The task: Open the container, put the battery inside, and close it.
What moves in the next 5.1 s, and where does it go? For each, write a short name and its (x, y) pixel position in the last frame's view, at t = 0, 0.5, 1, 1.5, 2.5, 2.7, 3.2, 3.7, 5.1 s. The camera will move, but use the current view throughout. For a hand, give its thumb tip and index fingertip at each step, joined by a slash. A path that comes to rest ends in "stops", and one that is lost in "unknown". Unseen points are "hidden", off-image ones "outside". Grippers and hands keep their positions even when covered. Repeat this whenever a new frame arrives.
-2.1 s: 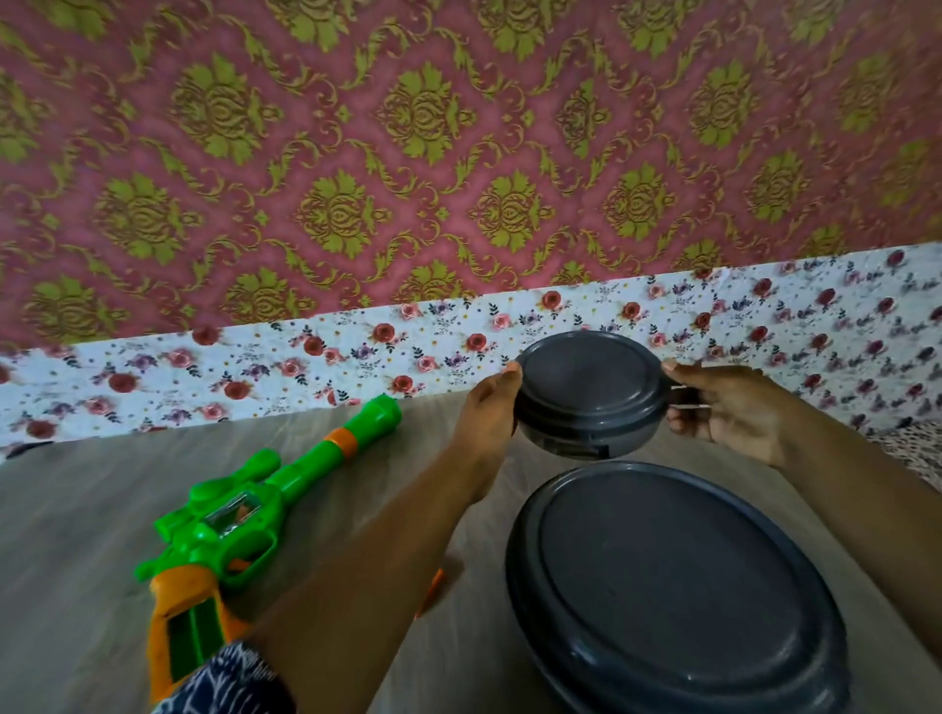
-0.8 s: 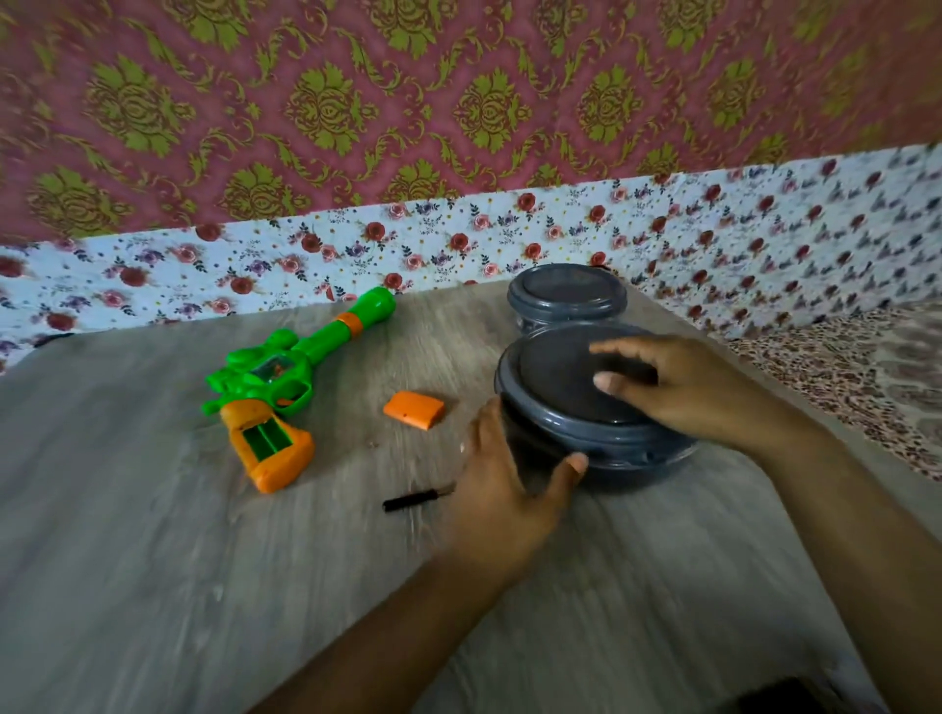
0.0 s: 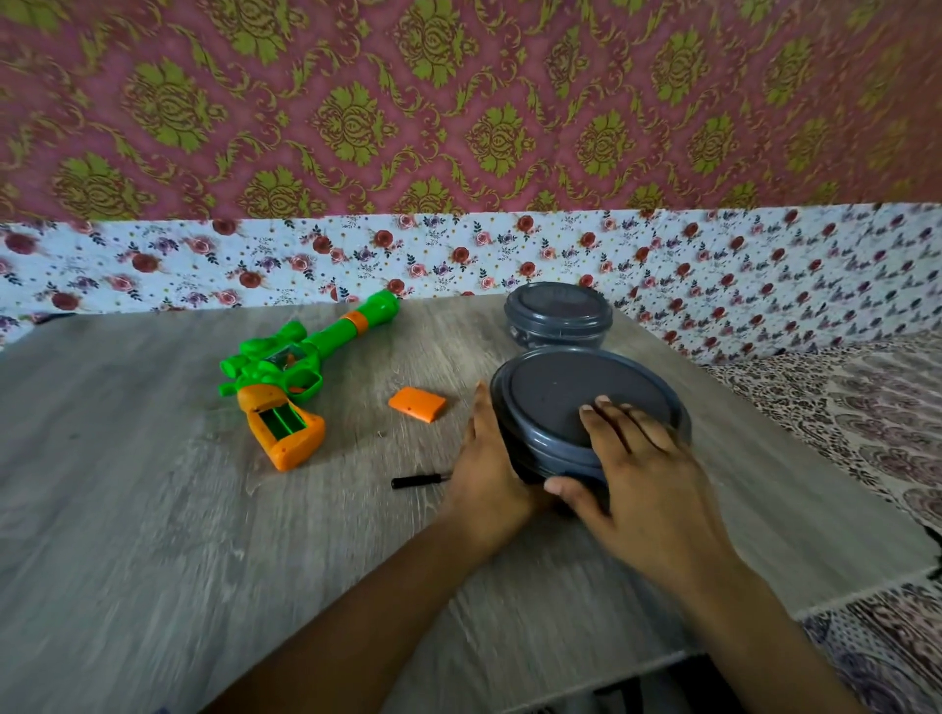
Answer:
large translucent grey container: (589, 449) (592, 448) (590, 444) (587, 437) (593, 434) stops
large dark grey lid: (589, 405) (596, 404) (593, 401) (597, 369) (638, 358) (637, 359) (657, 364) stops
left hand: (582, 469)/(486, 370) (580, 477)/(506, 364) (583, 484)/(490, 365) (586, 492)/(482, 368) (594, 499)/(538, 423) (599, 488)/(536, 416) (587, 410)/(580, 391) (610, 420)/(617, 397) (423, 406)/(417, 404)
right hand: (547, 462)/(591, 428) (552, 464)/(594, 427) (552, 457)/(594, 417) (590, 397)/(623, 372) (630, 383)/(651, 361) (629, 384)/(648, 358) (617, 457)/(635, 453) (628, 451)/(610, 436) (565, 401)/(548, 382)

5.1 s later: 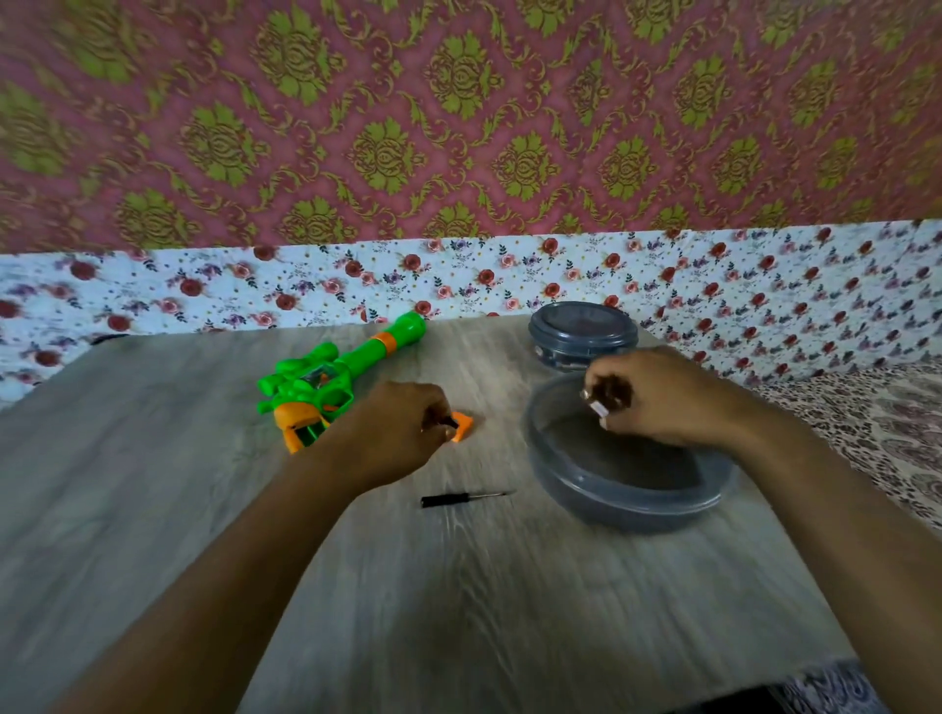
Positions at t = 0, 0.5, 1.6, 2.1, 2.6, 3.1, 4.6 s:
large translucent grey container: (629, 456) (629, 456) (629, 456) (629, 456) (629, 456) (629, 456) (626, 478)
large dark grey lid: (688, 385) (688, 385) (688, 385) (688, 385) (661, 374) (649, 379) (627, 424)
left hand: (453, 425)/(447, 423) (419, 460)/(409, 460) (444, 480)/(458, 448) (426, 456)/(437, 430) (472, 467)/(463, 431) (501, 469)/(491, 439) (580, 415)/(559, 400)
right hand: (595, 422)/(578, 403) (465, 451)/(454, 445) (488, 454)/(460, 471) (478, 431)/(463, 438) (661, 397)/(675, 352) (671, 408)/(667, 375) (574, 404)/(567, 370)

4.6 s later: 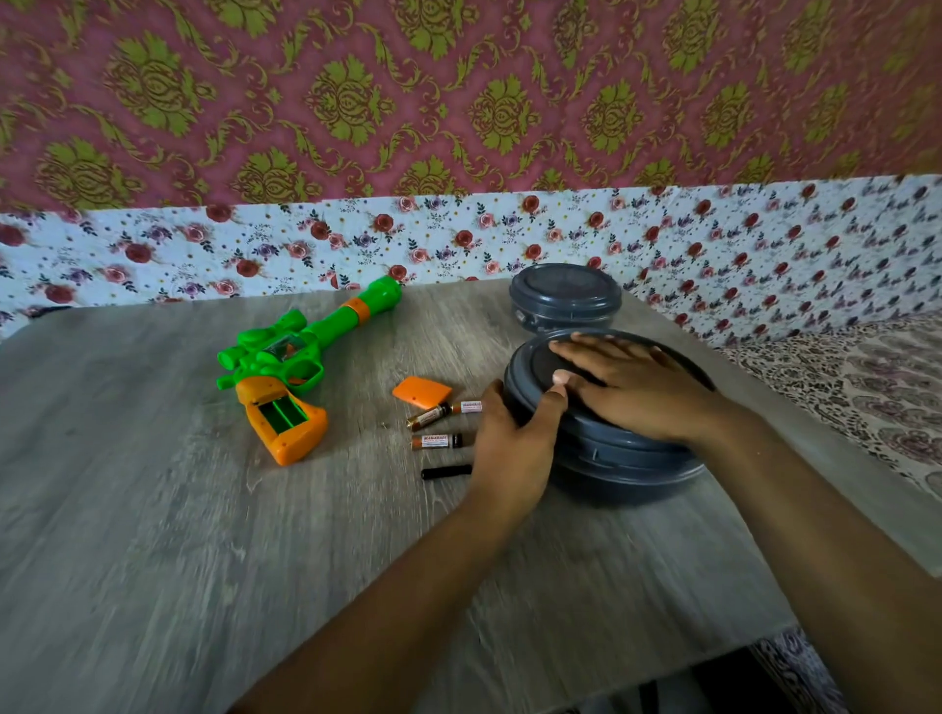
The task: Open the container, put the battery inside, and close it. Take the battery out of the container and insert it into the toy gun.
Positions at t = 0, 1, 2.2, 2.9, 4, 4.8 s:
large translucent grey container: (611, 446) (611, 445) (713, 436) (601, 411) stops
large dark grey lid: (611, 389) (609, 388) (710, 380) (604, 375) stops
green and orange toy gun: (289, 352) (289, 352) (289, 352) (289, 350) (306, 319) (324, 314)
AA battery: (468, 406) (468, 406) (468, 406) (460, 389) (479, 347) (323, 375)
left hand: (562, 382)/(541, 366) (559, 395)/(518, 353) (686, 384)/(633, 354) (312, 396)/(271, 409) (257, 344)/(285, 357) (256, 339)/(296, 352)
right hand: (556, 370)/(548, 334) (593, 353)/(614, 326) (687, 350)/(694, 332) (471, 364)/(469, 370) (467, 349)/(467, 340) (299, 374)/(306, 367)

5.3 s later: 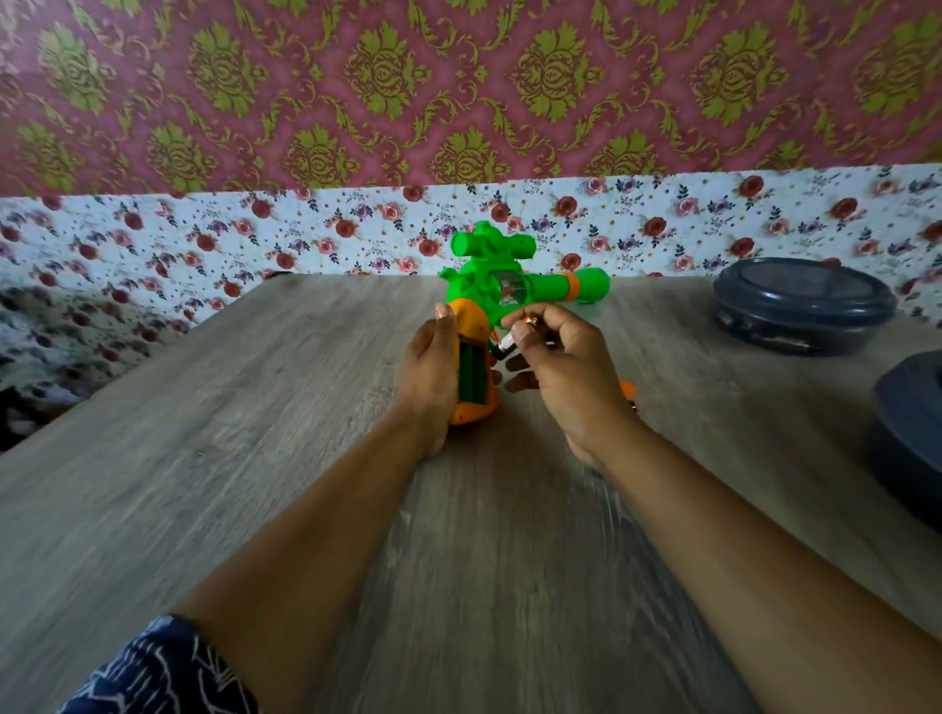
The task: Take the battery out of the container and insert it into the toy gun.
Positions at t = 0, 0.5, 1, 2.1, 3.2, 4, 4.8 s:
AA battery: (512, 337) (496, 360) (488, 373) (476, 371) (474, 373) (479, 380) hidden
AA battery: (627, 444) (627, 444) (627, 444) (627, 444) (627, 444) (506, 370) (468, 372)
left hand: (443, 300)/(470, 314) (444, 300)/(477, 324) (441, 302)/(475, 313) (446, 298)/(473, 314) (449, 306)/(471, 321) (408, 293)/(475, 323) (405, 305)/(467, 331)
right hand: (513, 321)/(499, 323) (486, 353)/(507, 348) (484, 358)/(498, 356) (518, 369)/(487, 328) (586, 403)/(584, 403) (506, 370)/(490, 355) (460, 374)/(455, 351)

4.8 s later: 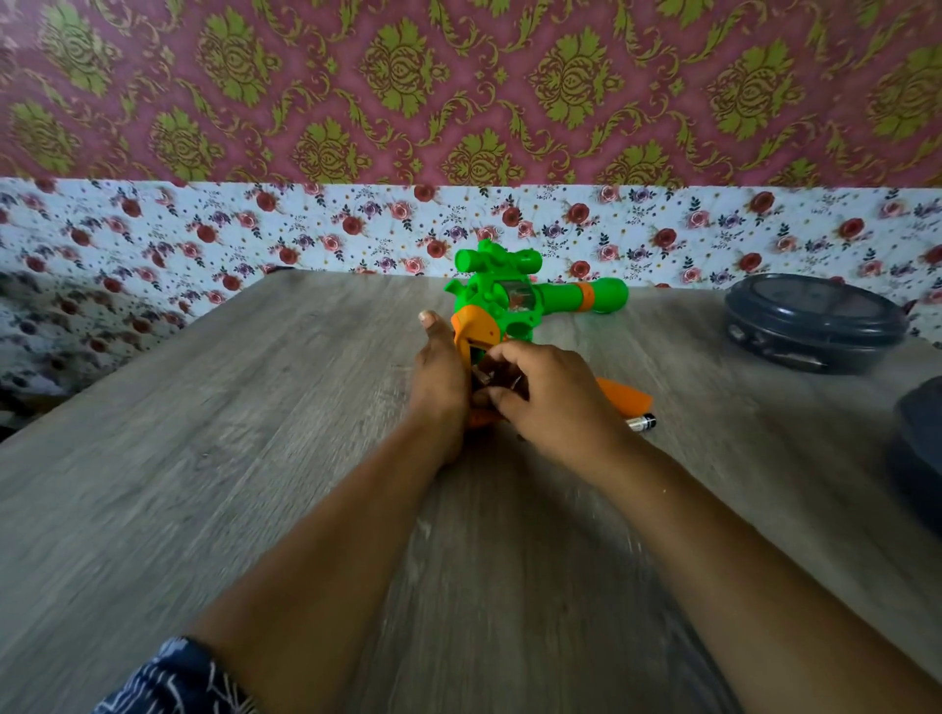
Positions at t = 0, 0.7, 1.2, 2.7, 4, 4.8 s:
green and orange toy gun: (505, 300) (514, 303) (535, 296) (520, 300) (512, 304) (508, 305)
AA battery: (489, 380) (488, 383) hidden (511, 381) hidden hidden
AA battery: (637, 424) (637, 424) (637, 424) (558, 383) (518, 371) (502, 383)
left hand: (423, 308)/(482, 337) (436, 306)/(497, 329) (497, 364)/(512, 361) (491, 346)/(496, 344) (483, 345)/(494, 350) (484, 357)/(496, 359)
right hand: (481, 382)/(476, 358) (500, 383)/(483, 363) (508, 354)/(531, 354) (544, 364)/(540, 361) (511, 373)/(511, 355) (492, 393)/(486, 375)

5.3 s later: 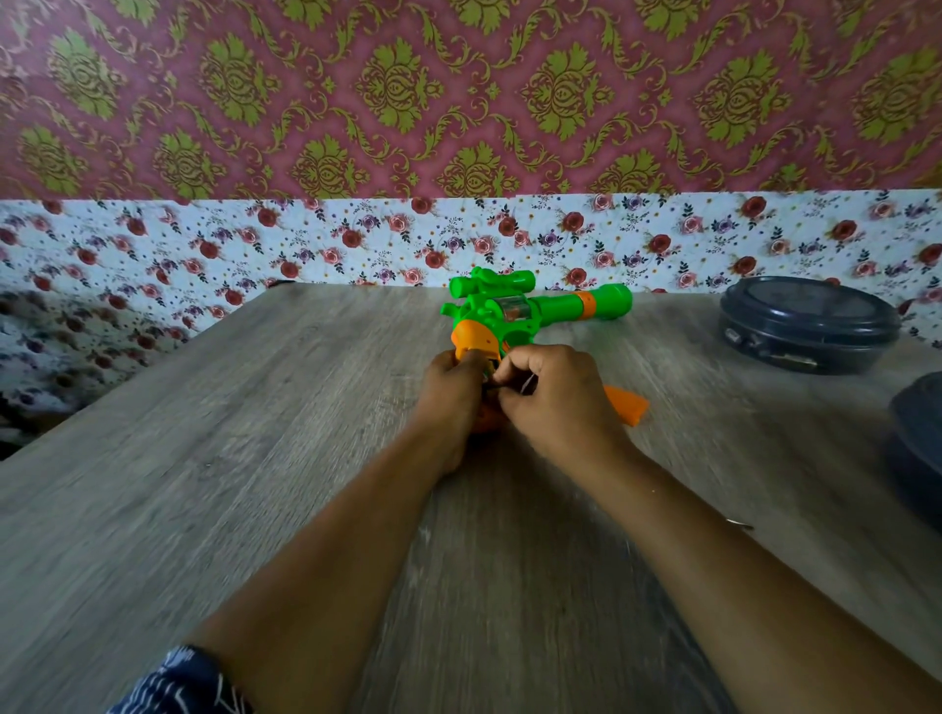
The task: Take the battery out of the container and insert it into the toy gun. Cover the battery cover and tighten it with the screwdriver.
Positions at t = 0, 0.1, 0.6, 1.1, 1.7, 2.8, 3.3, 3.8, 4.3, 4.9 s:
green and orange toy gun: (502, 312) (503, 312) (510, 310) (490, 312) (497, 310) (512, 307) (514, 309) (519, 303) (525, 303) (517, 303)
orange battery cover: (626, 405) (626, 405) (626, 405) (626, 405) hidden (497, 380) stops
small black screwdriver: (737, 524) (737, 524) (737, 524) (737, 524) (737, 524) (737, 524) (737, 524) (737, 524) (685, 510) (542, 399)
AA battery: (493, 384) (494, 384) (493, 374) (476, 373) (487, 378) hidden hidden hidden hidden hidden
left hand: (483, 361)/(494, 359) (481, 354)/(501, 360) (467, 356)/(490, 372) (460, 354)/(483, 363) (457, 349)/(486, 358) (473, 333)/(499, 339) (481, 338)/(506, 341) (490, 344)/(514, 337) (499, 347)/(501, 326) (478, 339)/(495, 344)
right hand: (499, 389)/(488, 390) (498, 386)/(490, 387) (513, 389)/(487, 386) (513, 397)/(468, 388) (626, 416)/(563, 374) (521, 382)/(483, 338) (517, 389)/(488, 334) (516, 388)/(480, 347) (632, 518)/(642, 477) (519, 383)/(507, 359)

